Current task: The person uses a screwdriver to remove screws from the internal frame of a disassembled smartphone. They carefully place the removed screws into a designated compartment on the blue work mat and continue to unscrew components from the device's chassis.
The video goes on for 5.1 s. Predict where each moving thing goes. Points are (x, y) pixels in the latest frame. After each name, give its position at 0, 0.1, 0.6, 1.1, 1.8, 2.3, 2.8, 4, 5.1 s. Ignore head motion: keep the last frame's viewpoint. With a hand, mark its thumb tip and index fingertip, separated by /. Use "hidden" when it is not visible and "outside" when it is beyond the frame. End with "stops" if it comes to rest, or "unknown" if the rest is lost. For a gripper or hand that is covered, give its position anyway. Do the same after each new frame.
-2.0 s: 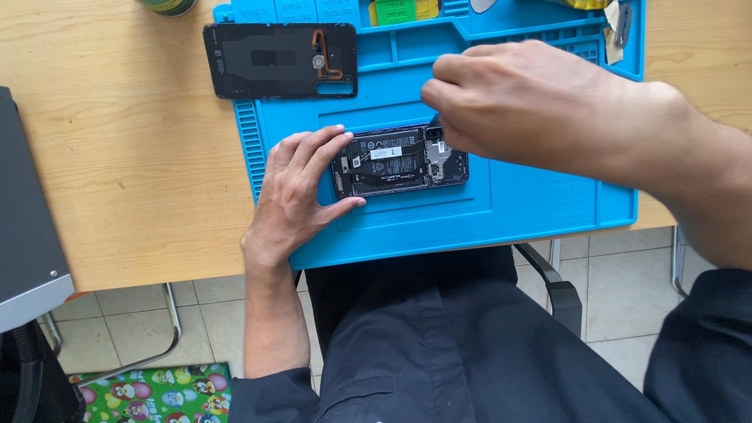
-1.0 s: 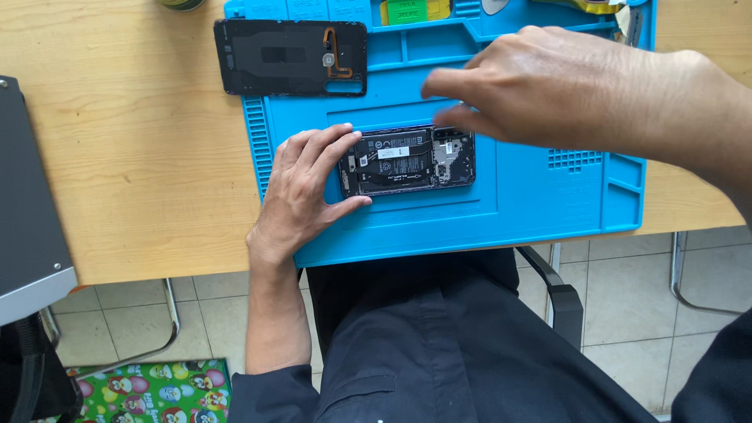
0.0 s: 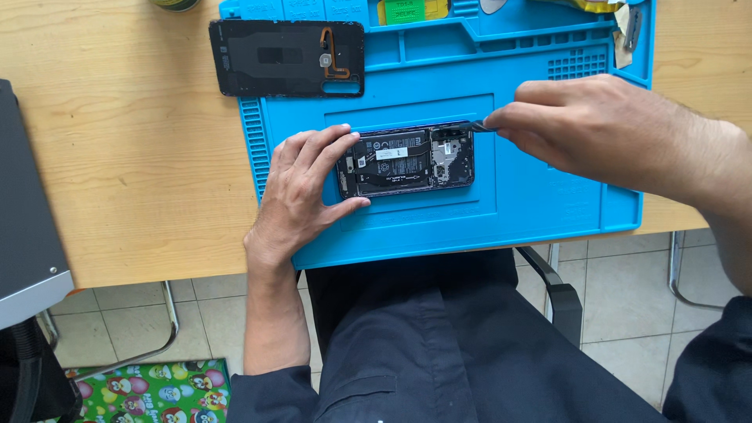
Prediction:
silver precision screwdriver: (476, 126) (483, 130) (473, 155) hidden hidden hidden hidden hidden (509, 143)
left hand: (370, 207)/(354, 139) (370, 206)/(355, 138) (370, 207)/(355, 138) (370, 207)/(355, 138) (370, 207)/(355, 139) (371, 206)/(354, 138) (372, 207)/(355, 139) (372, 206)/(356, 138) (381, 192)/(368, 147)
right hand: (515, 146)/(495, 124) (514, 149)/(499, 129) (497, 172)/(488, 157) (483, 168)/(489, 152) (490, 177)/(477, 149) (471, 200)/(436, 157) (453, 186)/(415, 137) (498, 174)/(460, 139) (523, 151)/(516, 142)

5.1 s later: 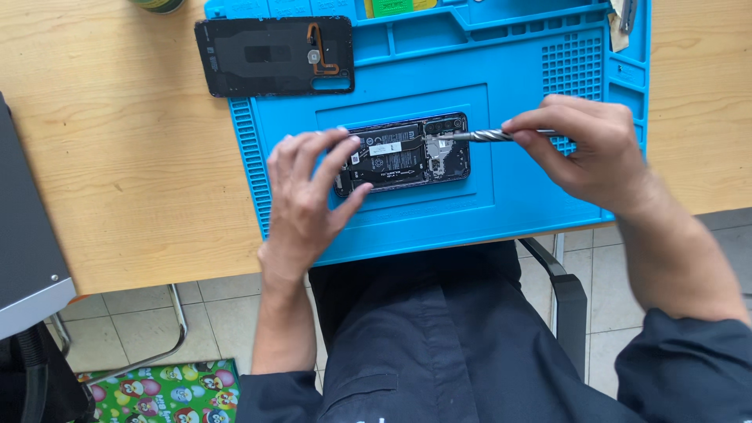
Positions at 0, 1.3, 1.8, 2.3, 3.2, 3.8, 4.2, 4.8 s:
silver precision screwdriver: (499, 135) (543, 134) (523, 141) (467, 137) (484, 137) (508, 163) (525, 167) (513, 147)
left hand: (373, 190)/(357, 145) (421, 195)/(429, 160) (412, 197)/(409, 160) (345, 180)/(325, 145) stops
right hand: (514, 143)/(507, 134) (559, 140)/(557, 134) (539, 149)/(533, 140) (496, 148)/(503, 134) (505, 155)/(476, 114) (533, 185)/(520, 166) (541, 184)/(537, 171) (533, 164)/(533, 155)

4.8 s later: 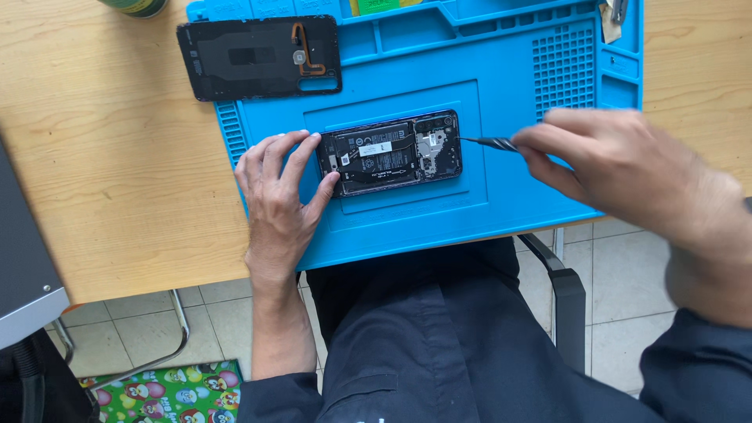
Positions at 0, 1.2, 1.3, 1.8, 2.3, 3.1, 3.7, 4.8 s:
silver precision screwdriver: (505, 143) (473, 129) (481, 126) (489, 127) (491, 132) (500, 177) (510, 191) (518, 142)
opened smartphone with exposed battery: (390, 154) (388, 157) (388, 156) (388, 157) (390, 155) (391, 157) (392, 158) (388, 136)
left hand: (337, 177)/(317, 142) (362, 206)/(328, 140) (362, 206)/(328, 140) (362, 205)/(328, 140) (362, 204)/(330, 139) (365, 204)/(332, 141) (364, 204)/(325, 136) (367, 187)/(319, 119)
right hand: (525, 160)/(526, 151) (493, 153)/(454, 110) (491, 155)/(455, 110) (499, 156)/(460, 104) (507, 159)/(467, 116) (518, 208)/(506, 192) (527, 221)/(520, 198) (535, 151)/(538, 149)

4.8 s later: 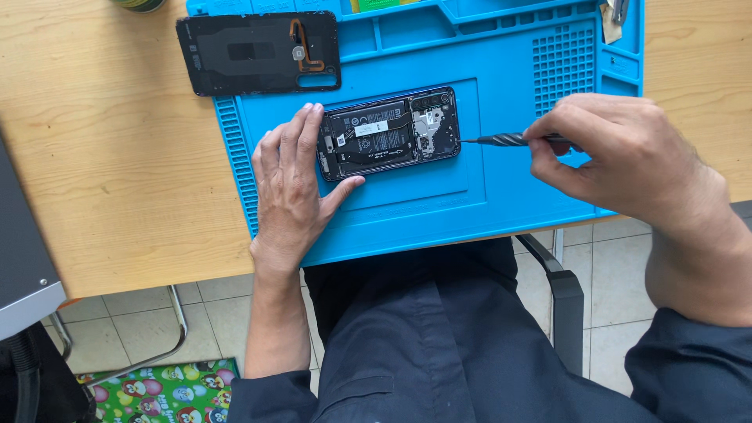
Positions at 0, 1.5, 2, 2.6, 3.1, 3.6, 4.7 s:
silver precision screwdriver: (518, 140) (461, 139) (470, 141) (478, 123) (485, 107) (493, 108) (638, 64)
opened smartphone with exposed battery: (388, 133) (384, 142) (393, 141) (407, 117) (403, 107) (405, 105) (439, 98)
left hand: (367, 184)/(319, 115) (359, 188)/(321, 122) (360, 192)/(324, 125) (380, 168)/(358, 89) (363, 165)/(338, 89) (363, 165)/(344, 92) (329, 193)/(288, 117)
right hand: (534, 150)/(538, 147) (484, 153)/(439, 118) (494, 150)/(461, 131) (494, 135)/(477, 108) (506, 122)/(468, 80) (519, 120)/(490, 90) (666, 80)/(659, 67)

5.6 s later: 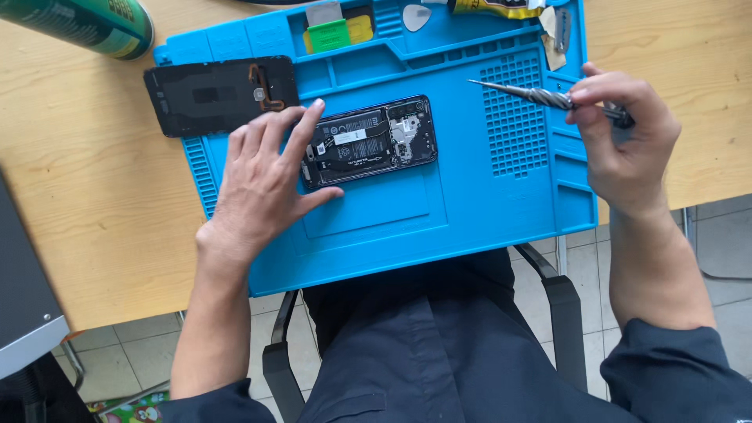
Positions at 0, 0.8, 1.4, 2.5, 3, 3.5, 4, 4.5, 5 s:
silver precision screwdriver: (552, 99) (523, 148) (477, 147) (482, 144) (485, 144) (490, 146) (520, 144) (538, 151) (529, 149)
left hand: (343, 201)/(322, 109) (354, 208)/(320, 143) stops
right hand: (581, 110)/(577, 106) (539, 150)/(543, 153) (501, 155)/(498, 147) (499, 166)/(453, 126) (509, 168)/(457, 125) (513, 168)/(471, 130) (546, 157)/(531, 141) (563, 158)/(551, 149) (553, 162)/(546, 153)

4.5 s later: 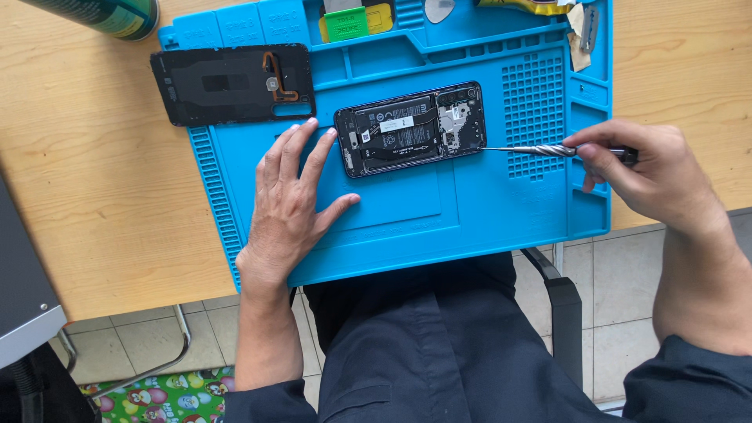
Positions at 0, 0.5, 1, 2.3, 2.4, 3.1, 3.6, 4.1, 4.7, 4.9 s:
silver precision screwdriver: (557, 150) (550, 148) (528, 148) (479, 144) (475, 145) (494, 143) (513, 148) (531, 170) (511, 162) (513, 161)
right hand: (583, 159)/(570, 148) (574, 163)/(568, 153) (547, 156)/(544, 154) (504, 172)/(453, 118) (496, 168)/(462, 118) (509, 170)/(472, 127) (527, 172)/(507, 141) (549, 185)/(544, 173) (527, 177)/(523, 168) (528, 176)/(527, 166)

